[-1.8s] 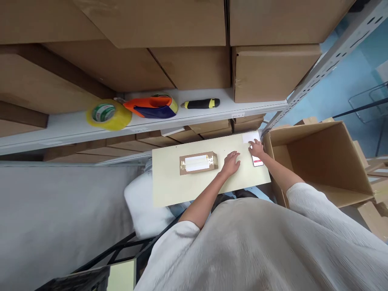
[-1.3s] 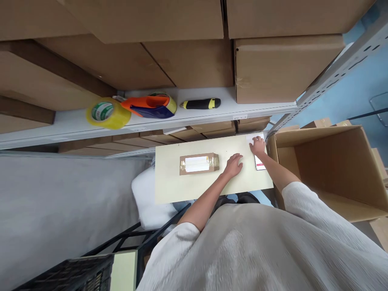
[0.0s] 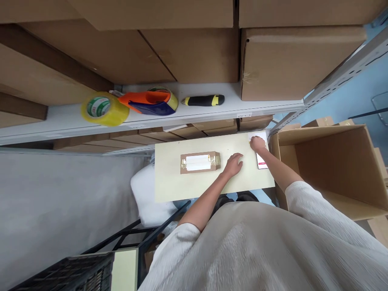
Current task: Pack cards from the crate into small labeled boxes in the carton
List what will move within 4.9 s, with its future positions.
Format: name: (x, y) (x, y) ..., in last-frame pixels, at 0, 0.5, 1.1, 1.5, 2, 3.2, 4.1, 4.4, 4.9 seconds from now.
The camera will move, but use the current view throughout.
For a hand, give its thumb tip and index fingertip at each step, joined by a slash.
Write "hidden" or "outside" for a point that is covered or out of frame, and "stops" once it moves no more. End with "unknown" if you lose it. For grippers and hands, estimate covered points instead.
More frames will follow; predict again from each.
white adhesive label: (257, 136) (260, 134) (261, 135) (261, 136) (261, 135) (258, 138) (253, 136) (253, 135) (247, 135)
left hand: (241, 162)/(244, 156) (250, 149)/(252, 144) (255, 143)/(257, 137) (255, 144)/(257, 138) (255, 143)/(256, 138) (251, 142)/(250, 138) (247, 142)/(248, 139) (245, 142)/(247, 138) (238, 140)/(239, 136)
right hand: (251, 141)/(251, 141) (257, 138)/(257, 140) (256, 140)/(259, 142) (256, 143)/(259, 141) (257, 142)/(259, 141) (265, 140)/(261, 140) (256, 138)/(259, 132) (263, 136)/(261, 134) (269, 136)/(266, 134)

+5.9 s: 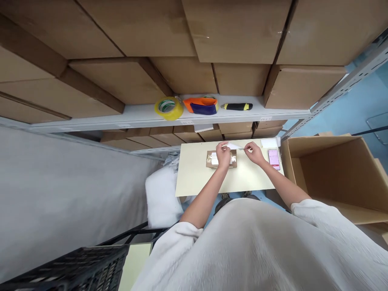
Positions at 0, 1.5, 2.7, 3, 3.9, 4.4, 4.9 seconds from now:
white adhesive label: (235, 146) (223, 158) (222, 159) stops
left hand: (228, 149)/(226, 143) (212, 161)/(212, 156) (213, 164)/(215, 161) (213, 165)/(217, 159) (219, 172)/(220, 155) (215, 171)/(219, 157) (217, 171)/(213, 157)
right hand: (245, 150)/(246, 150) (232, 158)/(234, 150) (233, 159)/(232, 156) (233, 159)/(231, 159) (220, 167)/(227, 155) (220, 170)/(224, 158) (229, 171)/(234, 157)

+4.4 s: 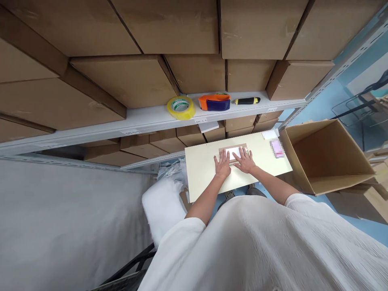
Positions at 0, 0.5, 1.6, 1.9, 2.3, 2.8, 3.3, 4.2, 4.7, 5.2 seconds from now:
small brown cardboard box: (233, 154) (234, 155) (326, 152) (327, 152) (305, 152) (279, 154) (275, 154) (269, 154) (281, 153) hidden
white adhesive label: (233, 153) (234, 155) (326, 153) (327, 152) (306, 152) (279, 154) (276, 154) (269, 154) (281, 153) hidden
left hand: (228, 166)/(229, 151) (230, 165)/(224, 152) (309, 156)/(313, 142) (310, 155)/(316, 144) (298, 144)/(300, 143) (295, 146)/(297, 141) (281, 151)/(279, 150) (268, 154)/(267, 155) (280, 152)/(279, 152) (296, 149)/(296, 149)
right hand: (234, 164)/(234, 152) (242, 163)/(243, 149) (318, 165)/(326, 155) (319, 166)/(326, 158) (300, 163)/(305, 160) (276, 162)/(280, 161) (268, 162)/(271, 161) (263, 164)/(264, 162) (280, 163)/(281, 163) (298, 163)/(296, 163)

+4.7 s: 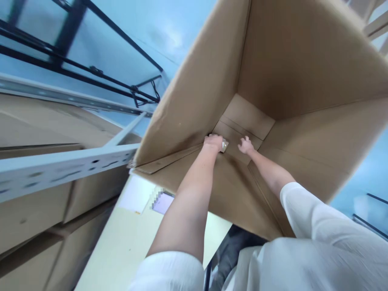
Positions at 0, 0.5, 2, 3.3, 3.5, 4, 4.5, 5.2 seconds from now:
left hand: (220, 147)/(220, 142) (225, 177)/(230, 165) outside outside outside outside outside outside
right hand: (237, 146)/(239, 142) (255, 161)/(253, 158) outside outside outside outside outside outside

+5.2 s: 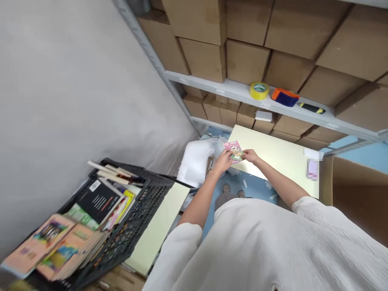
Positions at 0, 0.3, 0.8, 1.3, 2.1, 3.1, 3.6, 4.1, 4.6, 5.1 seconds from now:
pink card pack: (234, 151) (241, 154) (243, 147) (241, 144) (244, 145) (237, 143) (238, 143) (246, 143) (238, 141) (238, 140)
left hand: (229, 159)/(234, 153) (235, 160)/(241, 154) (234, 157)/(239, 152) (233, 156)/(237, 150) (236, 160)/(241, 153) (230, 151)/(234, 147) (232, 153)/(235, 148) (237, 151)/(241, 149) (229, 145)/(233, 143) (230, 154)/(235, 151)
right hand: (240, 157)/(240, 155) (246, 159)/(248, 159) (245, 153)/(246, 153) (243, 151)/(243, 149) (245, 151)/(248, 150) (241, 153)/(241, 149) (240, 152)/(242, 151) (247, 149)/(247, 150) (239, 150)/(238, 149) (238, 156)/(237, 152)

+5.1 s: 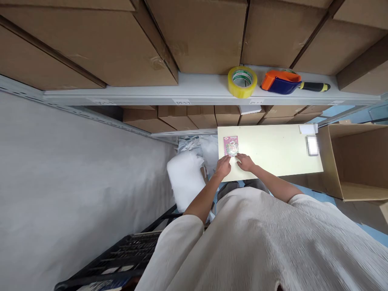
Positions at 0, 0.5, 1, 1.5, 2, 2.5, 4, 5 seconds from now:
pink card pack: (231, 145) (227, 138) stops
black and yellow utility knife: (315, 86) (315, 86) (315, 86) (315, 86) (311, 89) (320, 90) (323, 156) hidden
orange and blue tape dispenser: (281, 82) (281, 82) (281, 82) (281, 82) (281, 82) (281, 82) (281, 82) (297, 123)
left hand: (229, 165)/(232, 157) (226, 159)/(229, 149) (225, 156)/(227, 148) (235, 163)/(237, 157) (247, 163)/(249, 158) (268, 168)/(268, 163) (269, 165)/(270, 162) (266, 158)/(267, 155)
right hand: (238, 163)/(234, 157) (234, 158)/(230, 148) (234, 157)/(229, 149) (264, 157)/(260, 153) (308, 99)/(308, 88) (312, 95)/(310, 87) (303, 116)/(296, 110) (299, 133)/(298, 131)

